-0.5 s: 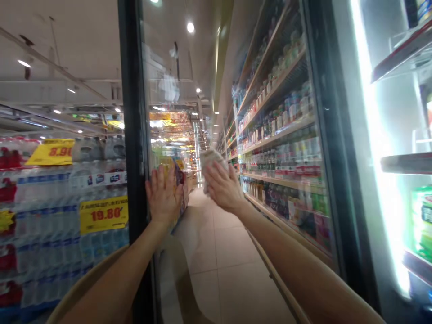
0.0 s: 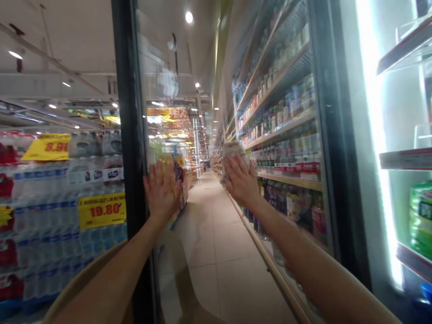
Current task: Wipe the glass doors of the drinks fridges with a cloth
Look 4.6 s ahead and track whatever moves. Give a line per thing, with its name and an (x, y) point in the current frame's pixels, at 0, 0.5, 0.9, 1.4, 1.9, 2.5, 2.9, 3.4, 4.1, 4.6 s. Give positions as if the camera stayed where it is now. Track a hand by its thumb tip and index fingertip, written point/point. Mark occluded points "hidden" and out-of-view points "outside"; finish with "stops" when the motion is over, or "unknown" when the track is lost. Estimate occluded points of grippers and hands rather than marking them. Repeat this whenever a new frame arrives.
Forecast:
small off-white cloth: (234, 158) (258, 157) (239, 169) (247, 172) (222, 170) (262, 173) (235, 190) (231, 214) (263, 225) (266, 206)
left hand: (180, 180)/(171, 163) (194, 184)/(184, 167) (195, 185)/(184, 168) (195, 186)/(184, 169) (194, 185)/(184, 168) (194, 186)/(184, 169) (196, 189)/(187, 172) (201, 206)/(195, 189) stops
right hand: (230, 175)/(228, 159) (251, 175)/(251, 158) (242, 185)/(236, 170) (247, 191)/(241, 175) (225, 187)/(219, 172) (254, 189)/(252, 174) (235, 208)/(228, 193) (235, 229)/(227, 213) (260, 243)/(250, 230) (260, 225)/(255, 210)

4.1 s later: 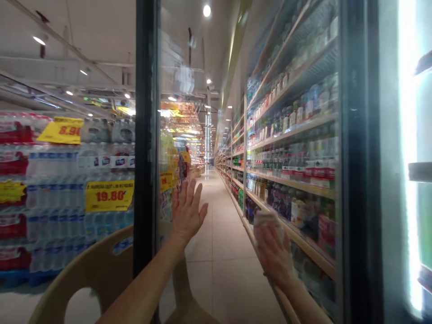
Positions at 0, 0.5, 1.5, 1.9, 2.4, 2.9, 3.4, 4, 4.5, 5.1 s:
small off-white cloth: (268, 228) (274, 208) (270, 198) (244, 199) (245, 192) (241, 189) (243, 192) (243, 223) (247, 194) (306, 166)
right hand: (263, 246)/(254, 232) (265, 228)/(261, 212) (264, 214)/(261, 199) (247, 214)/(241, 199) (247, 206)/(241, 191) (243, 203)/(237, 189) (239, 210)/(235, 194) (244, 238)/(237, 222) (245, 208)/(240, 193) (282, 178)/(286, 164)

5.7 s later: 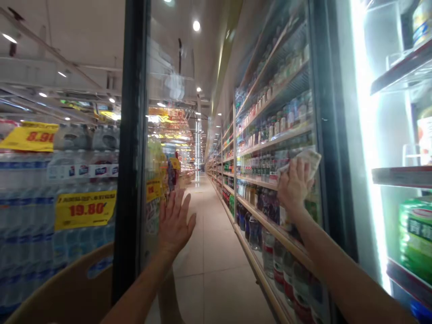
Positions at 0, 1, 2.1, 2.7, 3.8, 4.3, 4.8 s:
small off-white cloth: (299, 168) (289, 160) (308, 197) (292, 207) (284, 204) (280, 178) (238, 187)
left hand: (193, 212)/(189, 194) (192, 212)/(189, 194) (193, 212)/(190, 194) (193, 212)/(189, 194) (193, 212)/(190, 194) (192, 213)/(190, 195) (241, 205)/(241, 186)
right hand: (278, 174)/(284, 160) (265, 172)/(267, 157) (286, 200)/(293, 184) (274, 220)/(278, 202) (270, 221)/(276, 204) (266, 193)/(273, 175) (250, 206)/(245, 189)

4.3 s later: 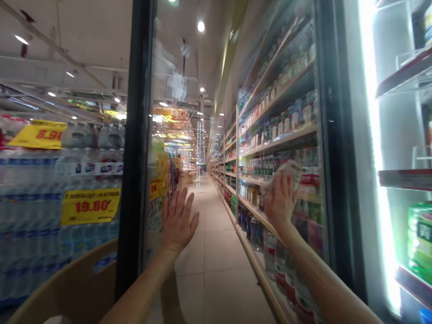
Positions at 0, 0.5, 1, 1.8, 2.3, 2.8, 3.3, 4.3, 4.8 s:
small off-white cloth: (284, 179) (242, 187) (215, 187) (203, 161) (175, 167) (163, 211) (158, 233) (162, 196) (183, 175)
left hand: (196, 211)/(193, 193) (244, 205)/(245, 186) (226, 192)/(228, 184) (217, 166)/(213, 150) (198, 171)/(192, 155) (186, 217)/(178, 200) (184, 241)/(182, 223) (186, 206)/(183, 187) (207, 188)/(204, 170)
right hand: (269, 193)/(277, 176) (253, 206)/(248, 189) (278, 191)/(282, 176) (272, 192)/(277, 177) (273, 192)/(276, 177) stops

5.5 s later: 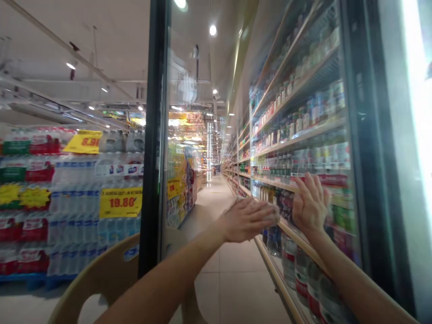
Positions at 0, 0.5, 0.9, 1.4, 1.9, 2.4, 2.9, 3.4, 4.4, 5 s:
small off-white cloth: (257, 214) (248, 191) (217, 162) (205, 148) (202, 161) (181, 191) (192, 184) (202, 171) (199, 149) (217, 167)
left hand: (257, 221)/(272, 210) (252, 202)/(261, 187) (232, 172)/(232, 156) (220, 153)/(217, 138) (219, 170)/(215, 153) (201, 201)/(197, 182) (207, 200)/(208, 182) (220, 188)/(221, 171) (218, 160)/(217, 142) (230, 181)/(233, 164)

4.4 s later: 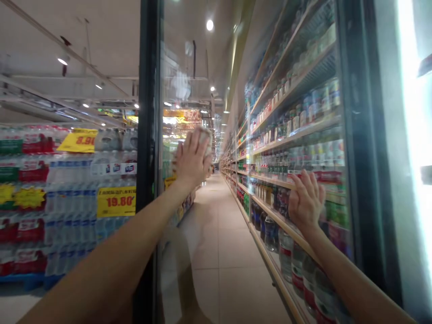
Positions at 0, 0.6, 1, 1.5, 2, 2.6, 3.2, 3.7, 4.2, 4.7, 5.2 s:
small off-white cloth: (194, 148) (212, 166) (172, 159) (171, 158) (226, 178) (275, 169) (289, 156) (256, 160) (220, 188) (232, 197) (263, 201)
left hand: (213, 158)/(212, 140) (225, 179)/(228, 162) (196, 168)/(193, 149) (195, 168)/(191, 150) (240, 186)/(233, 163) (197, 189)/(189, 171) (199, 190)/(190, 171) (199, 189)/(190, 171) (200, 190)/(190, 171) (214, 206)/(213, 188) (214, 207)/(212, 189)
right hand: (291, 191)/(291, 175) (292, 191)/(291, 176) (292, 190)/(291, 176) (292, 191)/(291, 176) (266, 188)/(262, 171) (271, 181)/(265, 169) (271, 169)/(273, 154) (258, 174)/(252, 157) (222, 203)/(214, 186) (236, 212)/(230, 194) (258, 217)/(257, 197)

